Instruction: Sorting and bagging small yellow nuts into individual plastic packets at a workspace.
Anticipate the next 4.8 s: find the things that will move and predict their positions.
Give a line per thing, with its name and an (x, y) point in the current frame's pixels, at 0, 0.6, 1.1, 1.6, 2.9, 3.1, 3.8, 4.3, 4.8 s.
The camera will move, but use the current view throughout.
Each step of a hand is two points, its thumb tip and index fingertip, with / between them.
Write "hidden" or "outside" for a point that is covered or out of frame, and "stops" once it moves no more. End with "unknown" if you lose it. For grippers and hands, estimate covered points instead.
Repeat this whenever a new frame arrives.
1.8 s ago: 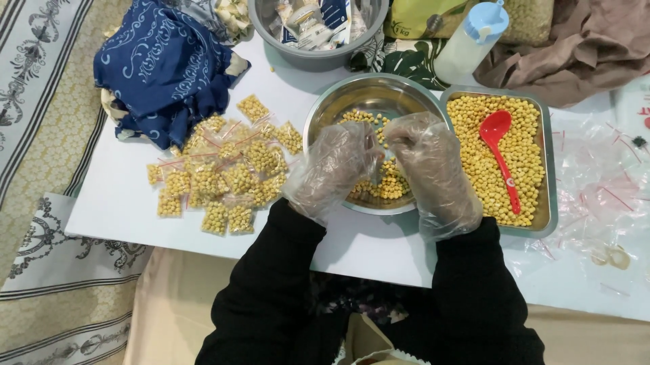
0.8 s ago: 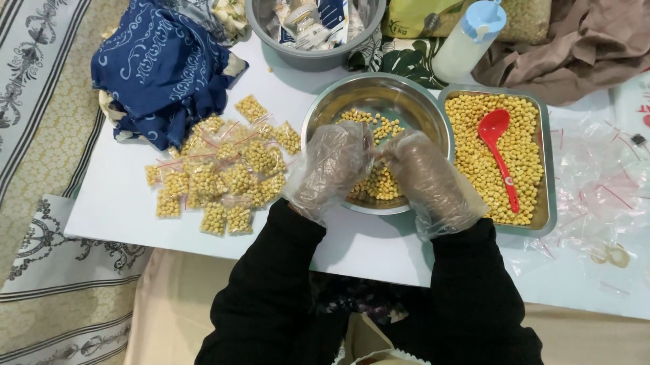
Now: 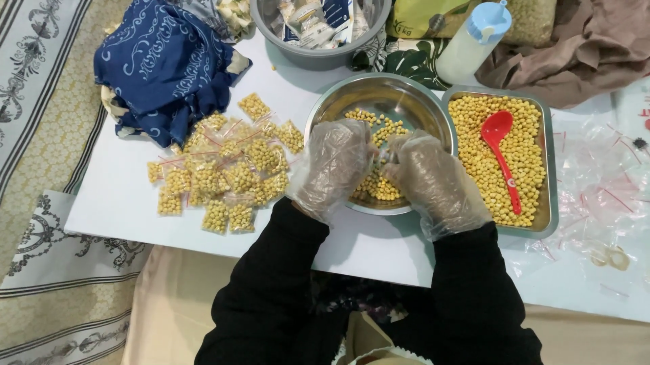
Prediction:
left hand: (387, 149)/(358, 155) (385, 155)/(366, 146) (386, 152)/(372, 141) (383, 148)/(366, 145) (383, 150)/(372, 148) (385, 154)/(378, 150) (373, 142)/(361, 144) (379, 162)/(370, 154) (397, 163)/(392, 138)
right hand: (382, 164)/(390, 151) (382, 150)/(375, 148) (373, 137)/(373, 133) (408, 150)/(391, 142) (384, 158)/(381, 155) (387, 147)/(378, 143) (389, 168)/(382, 156) (379, 144)/(374, 134) (379, 137)/(371, 136)

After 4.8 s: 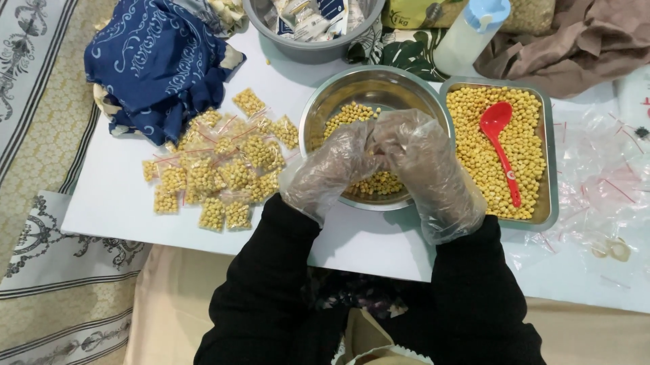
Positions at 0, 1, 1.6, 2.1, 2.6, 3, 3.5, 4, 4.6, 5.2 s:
small clear zip packet of yellow nuts: (373, 146) (367, 133) (386, 145) (372, 135) (373, 134) (380, 142) (377, 138) (374, 140) (384, 140) (380, 139)
left hand: (398, 160)/(392, 134) (332, 122)/(355, 108) (384, 152)/(381, 150) (386, 142)/(379, 140) (390, 133)/(377, 126) (389, 146)/(381, 141) (388, 141)/(378, 126) (394, 145)/(389, 124) (389, 120)/(385, 124) (380, 113)/(378, 123)
right hand: (379, 134)/(370, 133) (369, 181)/(382, 169) (386, 133)/(382, 125) (386, 149)/(379, 137) (386, 165)/(384, 171) (387, 132)/(382, 127) (381, 127)/(378, 128) (380, 128)/(382, 126) (393, 121)/(385, 115) (382, 121)/(384, 123)

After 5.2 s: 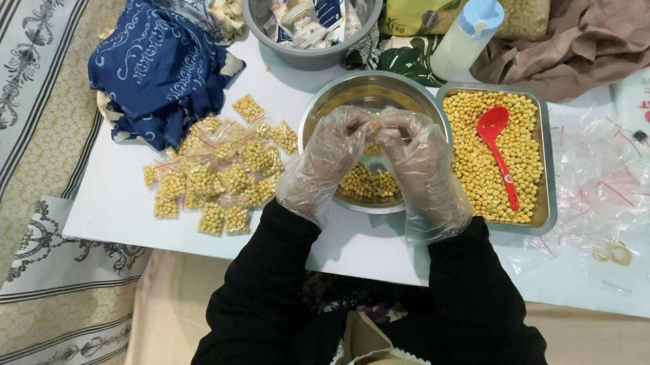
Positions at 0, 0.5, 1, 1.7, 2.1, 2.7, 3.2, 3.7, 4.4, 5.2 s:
small clear zip packet of yellow nuts: (374, 141) (376, 143) (384, 131) (384, 131) (384, 134) (384, 134) (384, 135) (378, 141) (370, 139) (372, 138)
left hand: (373, 115)/(372, 125) (376, 120)/(375, 125) (401, 148)/(385, 134) (381, 128)/(378, 131) (381, 130)/(376, 134) (379, 127)/(382, 132) (389, 125)/(381, 123) (381, 118)/(373, 124) (374, 114)/(369, 122) (376, 117)/(371, 121)
right hand: (375, 123)/(377, 125) (383, 124)/(383, 124) (401, 116)/(398, 116) (398, 116)/(398, 116) (397, 115)/(398, 117) (401, 114)/(400, 119) (397, 112)/(398, 117) (387, 120)/(384, 126) (369, 127)/(371, 132) (377, 123)/(378, 131)

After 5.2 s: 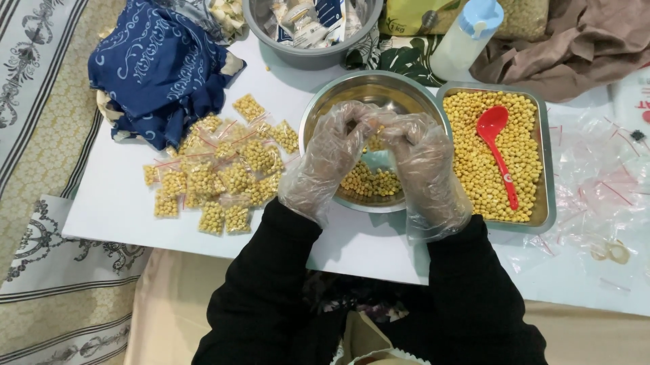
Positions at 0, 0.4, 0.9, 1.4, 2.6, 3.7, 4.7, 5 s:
small clear zip packet of yellow nuts: (374, 137) (382, 138) (373, 132) (378, 131) (380, 138) (373, 132) (374, 129) (369, 124)
left hand: (377, 116)/(372, 120) (377, 115)/(370, 124) (374, 109)/(366, 123) (373, 109)/(365, 123) (384, 116)/(377, 122) (372, 110)/(365, 120) (372, 110)/(365, 118) (368, 101)/(360, 118)
right hand: (378, 122)/(379, 130) (393, 119)/(393, 131) (392, 117)/(387, 121) (395, 118)/(389, 126) (383, 118)/(383, 125) (384, 124)/(383, 130) (363, 145)/(368, 134) (387, 128)/(379, 123)

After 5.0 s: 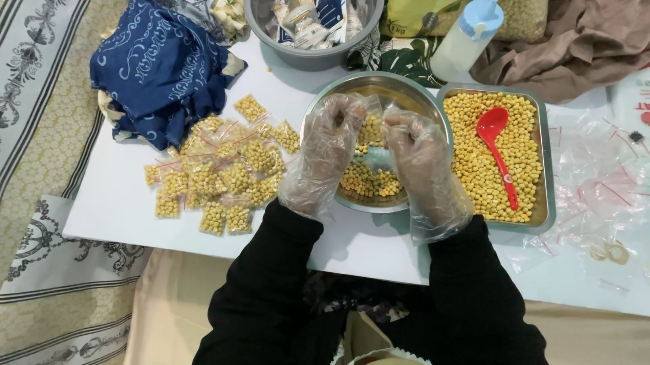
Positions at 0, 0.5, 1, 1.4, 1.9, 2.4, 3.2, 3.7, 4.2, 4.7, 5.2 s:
small clear zip packet of yellow nuts: (371, 124) (367, 123) (380, 142) (383, 138) (388, 145) (290, 146) (249, 156) (228, 123) stops
left hand: (370, 101)/(361, 118) (368, 100)/(358, 114) (387, 122)/(380, 123) (383, 121)/(379, 124) (368, 138)/(371, 144) (261, 146)/(266, 145) (241, 166)/(236, 149) (485, 234)/(492, 224) outside/(641, 240) (617, 204)/(616, 201) (627, 188)/(634, 180)
right hand: (388, 129)/(381, 123) (381, 128)/(379, 133) (381, 124)/(384, 126) (392, 117)/(391, 126) (381, 139)/(385, 148) (272, 151)/(269, 150) (234, 187)/(221, 165) (443, 228)/(452, 227) outside (647, 195)/outside (638, 176)/outside

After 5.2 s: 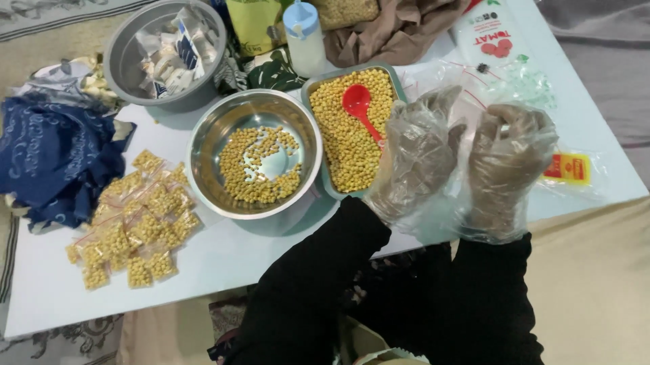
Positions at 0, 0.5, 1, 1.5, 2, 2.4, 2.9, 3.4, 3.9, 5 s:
empty clear zip packet: (472, 109) (233, 123) (219, 146) (215, 146) (211, 151) (207, 157) (213, 157) (215, 158) (212, 156) (219, 158)
left hand: (432, 124)/(431, 116) (242, 132)/(227, 130) (227, 147)/(222, 139) (211, 144)/(211, 141) (210, 151)/(206, 152) (208, 153)/(203, 155) (225, 156)/(213, 155) (219, 156)/(214, 159) (220, 148)/(217, 154) (236, 148)/(225, 154)
right hand: (443, 111)/(456, 103) (237, 123)/(239, 120) (218, 146)/(215, 143) (225, 142)/(222, 142) (218, 144)/(210, 137) (211, 150)/(216, 151) (215, 166)/(214, 144) (215, 167)/(218, 157) (219, 152)/(213, 152) (220, 161)/(222, 158)

